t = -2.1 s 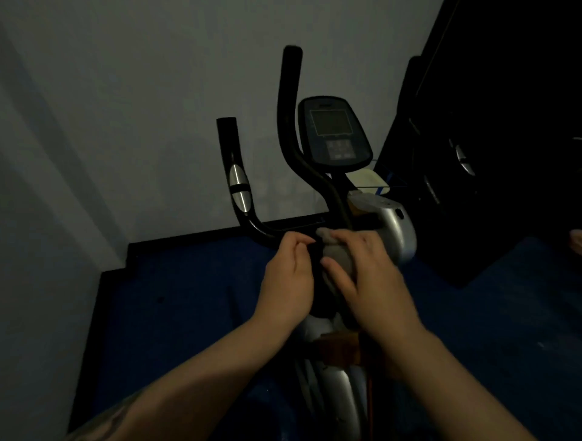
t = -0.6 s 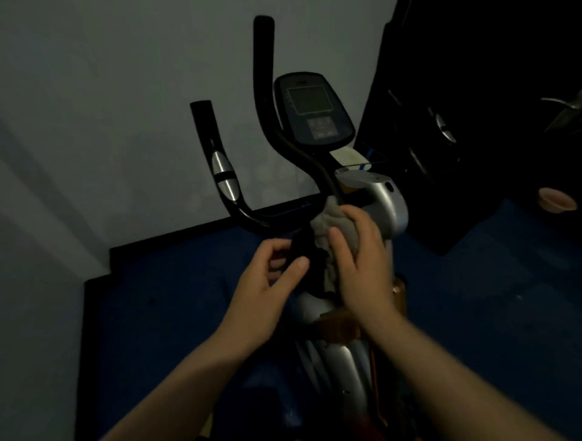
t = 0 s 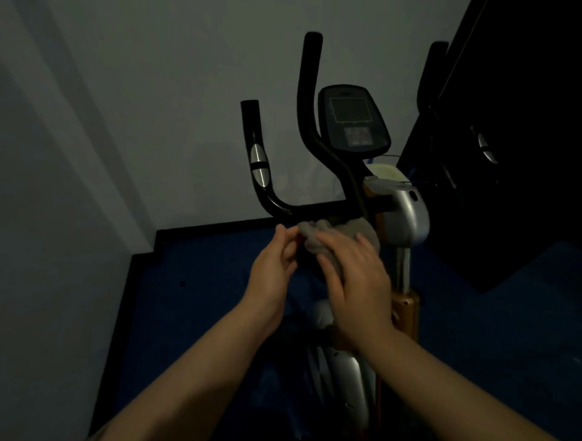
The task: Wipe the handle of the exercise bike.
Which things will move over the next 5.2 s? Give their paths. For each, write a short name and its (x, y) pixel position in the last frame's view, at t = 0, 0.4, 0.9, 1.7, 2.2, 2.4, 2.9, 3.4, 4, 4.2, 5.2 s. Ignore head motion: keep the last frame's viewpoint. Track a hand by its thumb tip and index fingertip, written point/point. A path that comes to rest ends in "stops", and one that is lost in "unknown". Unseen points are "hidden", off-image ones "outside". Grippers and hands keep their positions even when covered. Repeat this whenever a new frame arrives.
gray cleaning cloth: (335, 236) (306, 244) (363, 239) (364, 258) (349, 213) (363, 200) (351, 173) (360, 199) (305, 205) (322, 213) (270, 154)
left hand: (283, 227)/(311, 226) (270, 209)/(312, 224) (332, 200)/(348, 205) (328, 204)/(352, 212) (325, 208)/(341, 225) (332, 205)/(346, 203) (304, 164)/(305, 167) (301, 163)/(303, 168) (270, 151)/(283, 149) (274, 154)/(289, 154) (254, 115)/(274, 110)
right hand: (323, 252)/(315, 234) (309, 269)/(295, 265) (366, 200)/(355, 203) (359, 255)/(375, 251) (334, 228)/(359, 200) (366, 195)/(372, 193) (348, 194)/(345, 166) (363, 218)/(352, 192) (312, 206)/(305, 200) (276, 219)/(290, 191) (263, 144)/(276, 136)

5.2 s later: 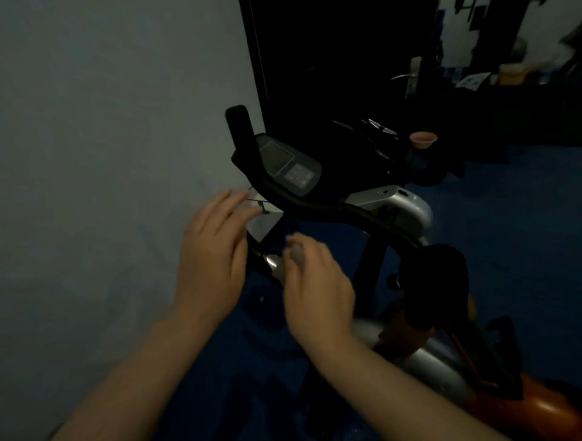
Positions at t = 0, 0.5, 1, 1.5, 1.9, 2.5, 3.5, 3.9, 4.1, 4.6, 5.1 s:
gray cleaning cloth: (295, 254) (249, 232) (270, 258) (352, 276) (372, 193) (350, 201) (368, 199) (373, 195) (386, 192) (343, 208) (342, 210)
left hand: (241, 229)/(257, 207) (231, 227)/(243, 198) (232, 216)/(242, 191) (309, 242)/(305, 227) (332, 223)/(337, 227) (329, 234)/(341, 260) (380, 208)/(336, 188) (379, 210)/(336, 186) (381, 210)/(338, 187) (375, 206)/(334, 187) (372, 202)/(331, 183)
right hand: (283, 250)/(281, 231) (241, 234)/(246, 218) (267, 283)/(262, 241) (363, 286)/(336, 277) (369, 201)/(355, 199) (358, 209)/(336, 192) (374, 178)/(365, 182) (378, 181)/(366, 173) (398, 207)/(384, 198) (347, 193)/(342, 195) (352, 210)/(333, 209)

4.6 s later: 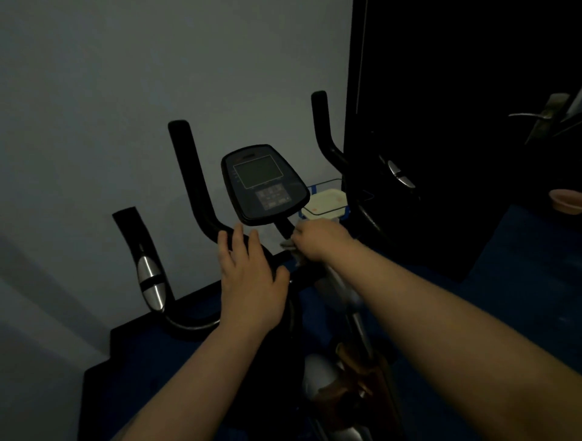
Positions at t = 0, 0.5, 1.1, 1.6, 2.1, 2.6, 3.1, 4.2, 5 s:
gray cleaning cloth: (293, 245) (284, 247) (292, 244) (313, 242) (300, 243) (295, 241) (296, 247) (304, 244) (310, 239)
right hand: (299, 232)/(303, 231) (287, 252)/(281, 242) (299, 230)/(298, 234) (320, 255)/(322, 237) (312, 234)/(311, 238) (306, 231)/(308, 240) (306, 244)/(305, 236) (320, 244)/(316, 242) (291, 255)/(283, 257)

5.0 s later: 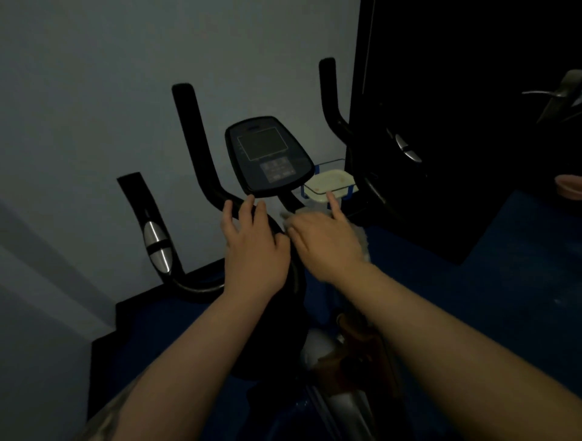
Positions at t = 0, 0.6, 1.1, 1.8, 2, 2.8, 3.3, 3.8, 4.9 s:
gray cleaning cloth: (316, 211) (315, 221) (322, 225) (316, 220) (305, 222) (263, 219) (260, 220) (252, 219) (206, 153)
left hand: (278, 228)/(258, 197) (277, 230)/(256, 198) (275, 230)/(257, 196) (277, 229)/(256, 195) (271, 230)/(256, 196) (217, 238)/(220, 235) (217, 246)/(220, 248) (217, 250)/(225, 246) (159, 211)/(172, 192)
right hand: (296, 225)/(288, 229) (300, 238)/(288, 238) (327, 225)/(346, 205) (325, 226)/(331, 219) (308, 225)/(317, 219) (255, 225)/(251, 198) (252, 224)/(252, 197) (243, 231)/(237, 195) (191, 159)/(207, 158)

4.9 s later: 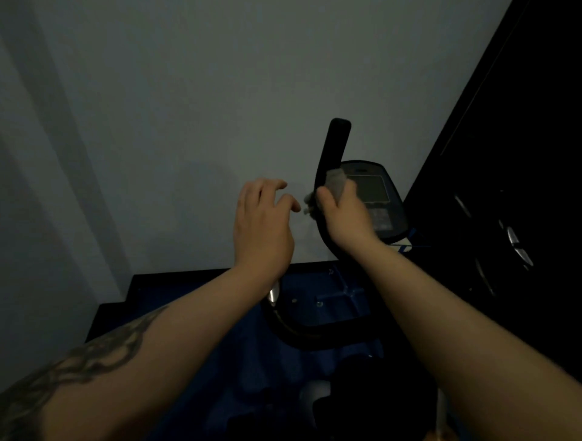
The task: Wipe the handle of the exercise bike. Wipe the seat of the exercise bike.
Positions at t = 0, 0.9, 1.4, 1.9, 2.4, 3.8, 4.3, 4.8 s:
gray cleaning cloth: (333, 185) (340, 136) (326, 131) (338, 160) (345, 218) outside outside hidden
left hand: (270, 227)/(290, 212) (272, 225)/(290, 211) (273, 227)/(290, 208) (270, 224)/(289, 206) (267, 225)/(287, 204) outside outside unknown
right hand: (319, 188)/(327, 189) (329, 137)/(347, 105) (316, 141)/(317, 135) (307, 199)/(301, 189) (335, 222)/(336, 203) outside outside unknown

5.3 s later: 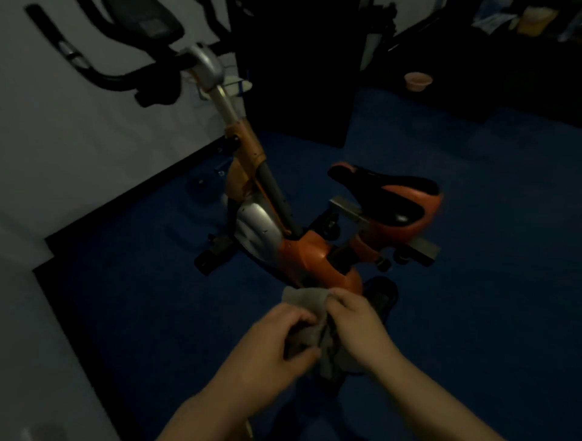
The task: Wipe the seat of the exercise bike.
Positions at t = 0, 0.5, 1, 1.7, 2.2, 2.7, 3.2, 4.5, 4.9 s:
gray cleaning cloth: (314, 323) (460, 352) (513, 247) (503, 125) (466, 66) (369, 31) (315, 15) (256, 44) (259, 41)
left hand: (323, 348)/(325, 322) (460, 384)/(459, 352) (507, 257)/(500, 251) (478, 155)/(466, 153) (446, 96)/(437, 94) (351, 42)/(345, 37) (294, 44)/(291, 36) (209, 61)/(203, 51) (208, 60)/(202, 51)
right hand: (325, 297)/(309, 305) (472, 320)/(458, 322) (519, 223)/(509, 228) (495, 114)/(495, 111) (456, 58)/(455, 57) (357, 15)/(357, 15) outside (255, 26)/(248, 28) (263, 34)/(255, 28)

